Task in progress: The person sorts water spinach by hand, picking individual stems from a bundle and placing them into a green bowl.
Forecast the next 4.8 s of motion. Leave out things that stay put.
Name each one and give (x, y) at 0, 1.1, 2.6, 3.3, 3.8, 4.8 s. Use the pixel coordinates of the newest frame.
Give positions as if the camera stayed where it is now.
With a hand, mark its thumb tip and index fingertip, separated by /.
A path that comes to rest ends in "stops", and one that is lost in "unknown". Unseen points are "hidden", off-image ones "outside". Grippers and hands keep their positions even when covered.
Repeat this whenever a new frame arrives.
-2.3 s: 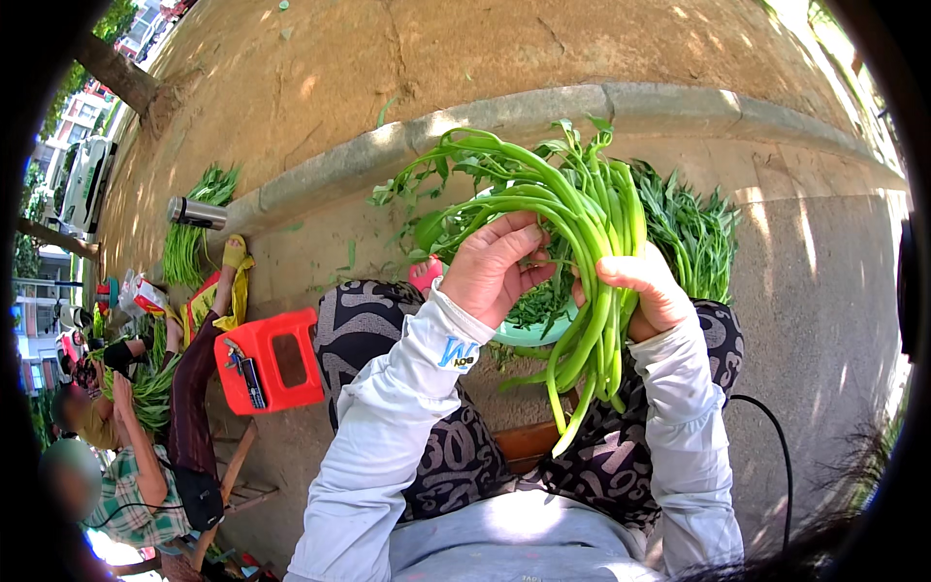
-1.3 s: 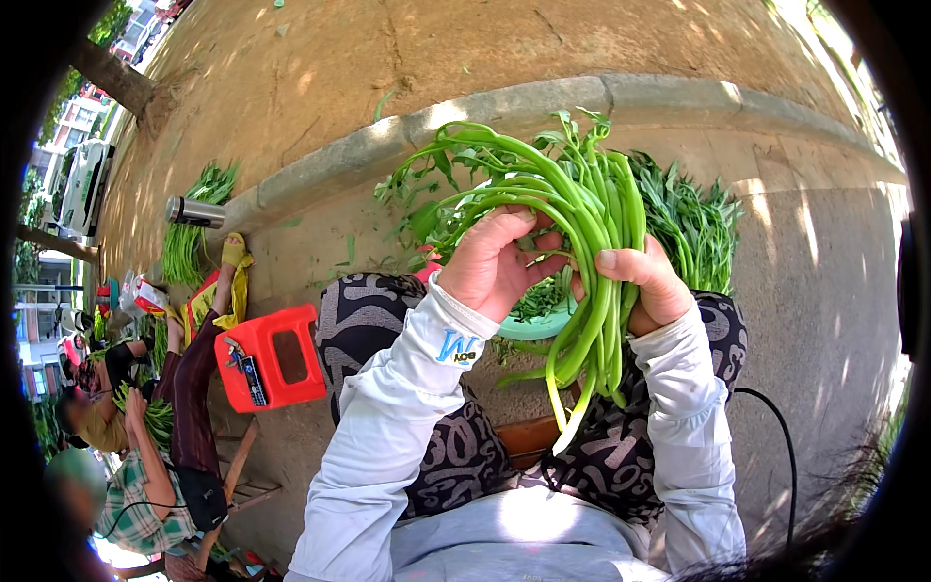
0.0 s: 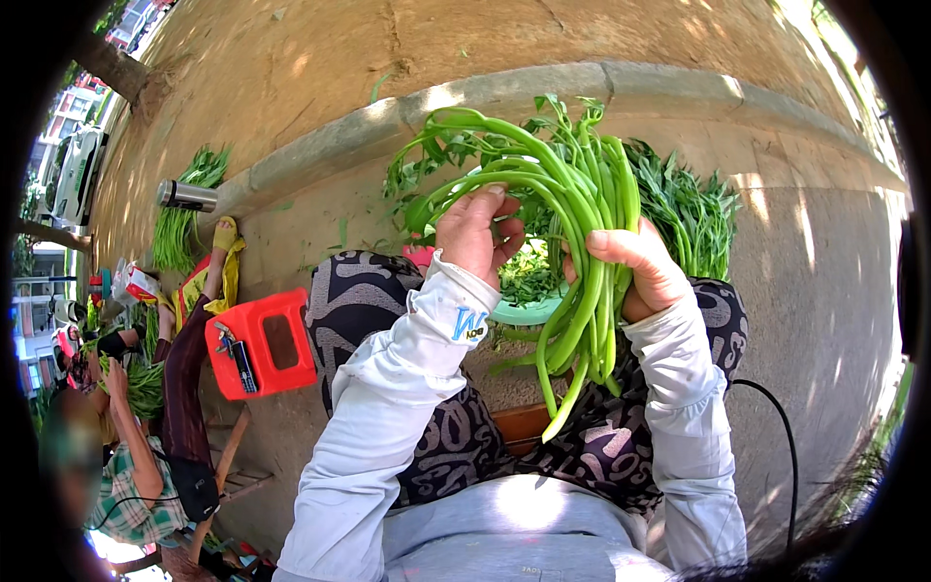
large bunch of water spinach: (572, 204) (587, 200) (590, 198) (540, 203) (512, 202) (491, 188)
left hand: (493, 185)/(505, 190) (517, 202)/(526, 190) (539, 226)/(534, 222) (546, 224)/(558, 202) (532, 240)/(531, 196) (433, 156)/(482, 155)
right hand: (595, 234)/(571, 209) (599, 227)/(579, 204) (572, 238)/(570, 202) (537, 292)/(524, 229) (504, 291)/(498, 235) (478, 251)/(501, 197)

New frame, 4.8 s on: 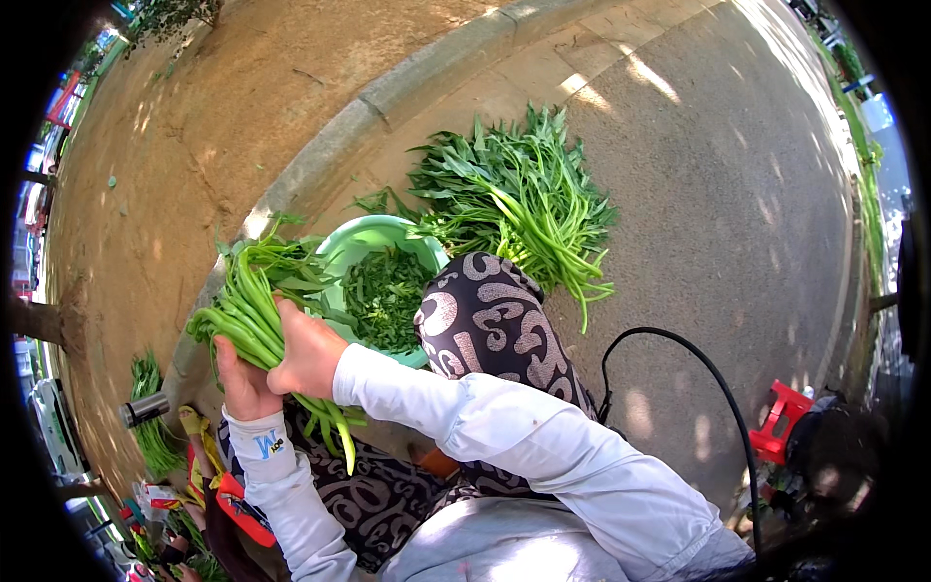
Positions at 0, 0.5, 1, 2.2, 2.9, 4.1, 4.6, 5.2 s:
large bunch of water spinach: (265, 320) (322, 222) (283, 307) (248, 367) (272, 363) (267, 341) (267, 369) (270, 369)
left hand: (209, 336)/(250, 297) (254, 343)/(276, 314) (272, 392)/(286, 347) (260, 408)/(273, 376) (286, 401)/(295, 372) (298, 383)/(291, 352) (300, 405)/(288, 379) (295, 406)/(293, 382)
right hand: (278, 373)/(284, 314) (318, 266)/(343, 214) (311, 360)/(309, 305) (313, 381)/(308, 365) (317, 374)/(312, 359) (338, 353)/(329, 348) (338, 371)/(332, 362) (350, 324)/(352, 319)

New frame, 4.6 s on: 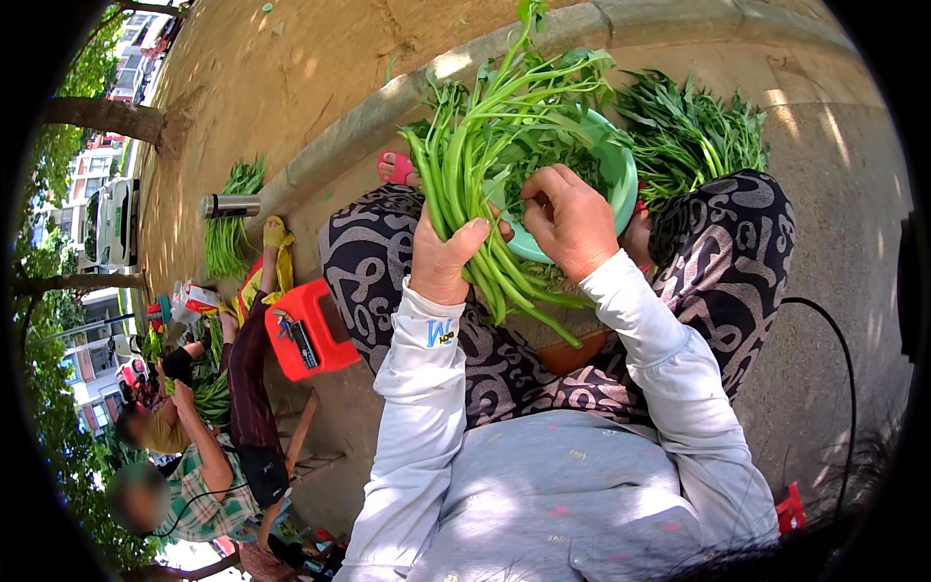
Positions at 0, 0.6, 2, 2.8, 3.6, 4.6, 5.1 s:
large bunch of water spinach: (463, 167) (460, 171) (464, 171) (438, 174) (453, 167) stops
left hand: (484, 219)/(476, 190) (473, 221)/(473, 199) (460, 222)/(469, 191) (432, 219)/(441, 191) (450, 222)/(462, 194) stops
right hand: (534, 209)/(534, 196) (571, 170)/(569, 168) (539, 203)/(539, 192) (563, 173)/(557, 179) (527, 218)/(516, 180) (571, 171)/(564, 165) (535, 199)/(528, 188)

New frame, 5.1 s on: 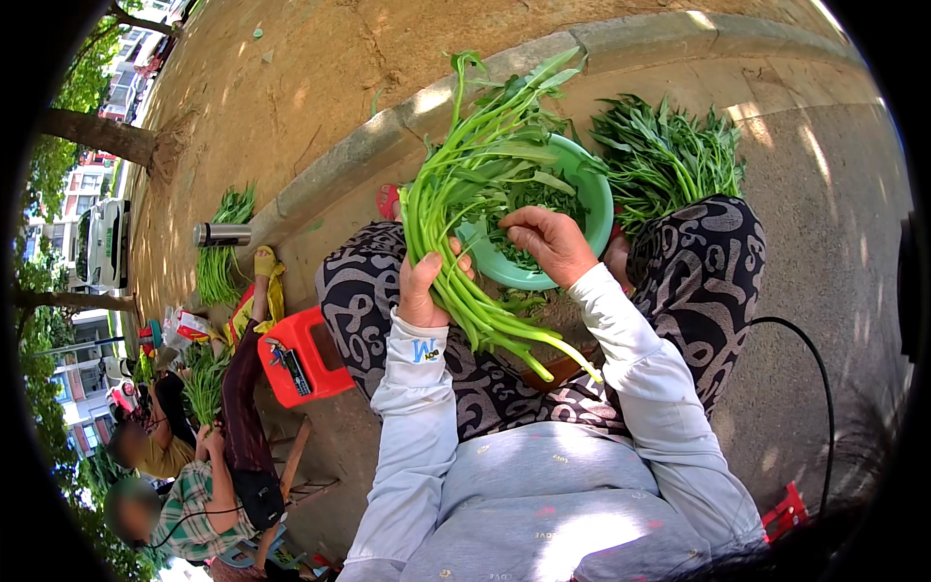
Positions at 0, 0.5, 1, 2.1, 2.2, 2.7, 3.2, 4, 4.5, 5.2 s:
right hand: (512, 232)/(505, 221) (525, 212)/(518, 217) (530, 217)/(525, 205) (532, 209)/(523, 215) (533, 204)/(527, 213) (507, 239)/(496, 229) (505, 243)/(500, 237) (511, 243)/(506, 236) (510, 238)/(506, 238) (504, 242)/(496, 236)

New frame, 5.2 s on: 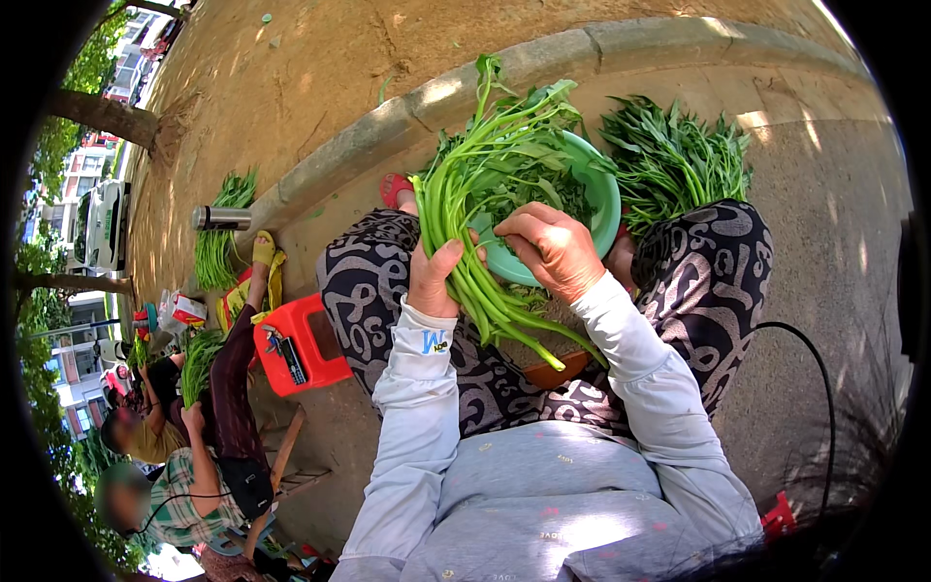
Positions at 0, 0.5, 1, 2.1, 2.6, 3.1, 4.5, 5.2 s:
right hand: (514, 236)/(506, 229) (523, 245)/(506, 236) (515, 245)/(512, 236) (521, 251)/(501, 242) (507, 251)/(501, 248) (508, 250)/(503, 246) (505, 258)/(498, 251) (512, 255)/(503, 249)

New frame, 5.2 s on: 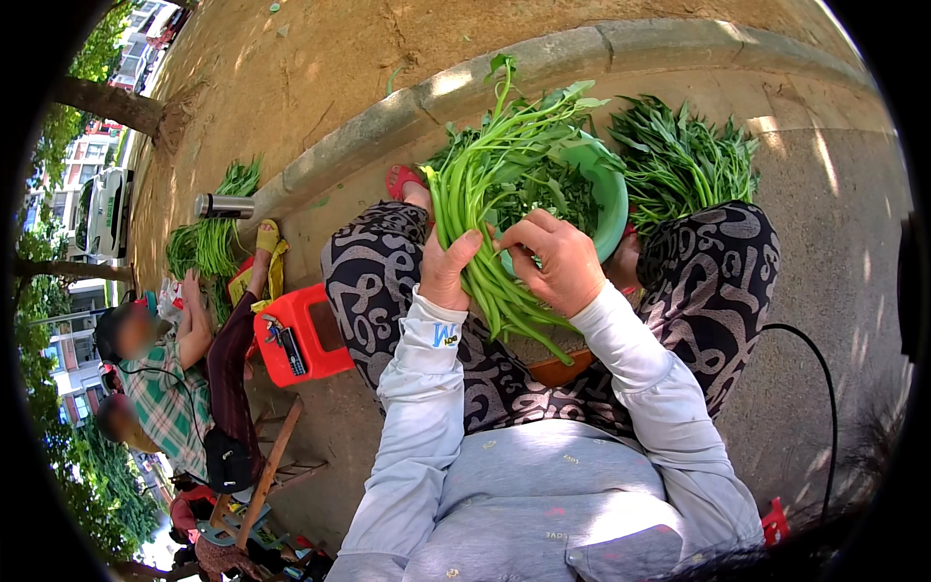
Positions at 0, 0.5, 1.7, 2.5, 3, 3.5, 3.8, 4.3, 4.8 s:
large bunch of water spinach: (467, 196) (475, 198) (474, 199) (465, 190) (462, 184) (469, 190) (456, 193) (456, 196) (449, 202)
left hand: (473, 234)/(478, 215) (483, 239)/(485, 213) (483, 235)/(483, 216) (482, 231)/(472, 207) (490, 226)/(469, 200) (490, 230)/(475, 199) (484, 231)/(469, 201) (487, 229)/(466, 197) (477, 229)/(460, 207)
right hand: (521, 250)/(511, 244) (521, 256)/(510, 253) (512, 267)/(510, 257) (506, 257)/(504, 234) (515, 223)/(525, 205) (509, 242)/(519, 217) (548, 213)/(551, 192) (505, 237)/(522, 212) (542, 213)/(543, 193)

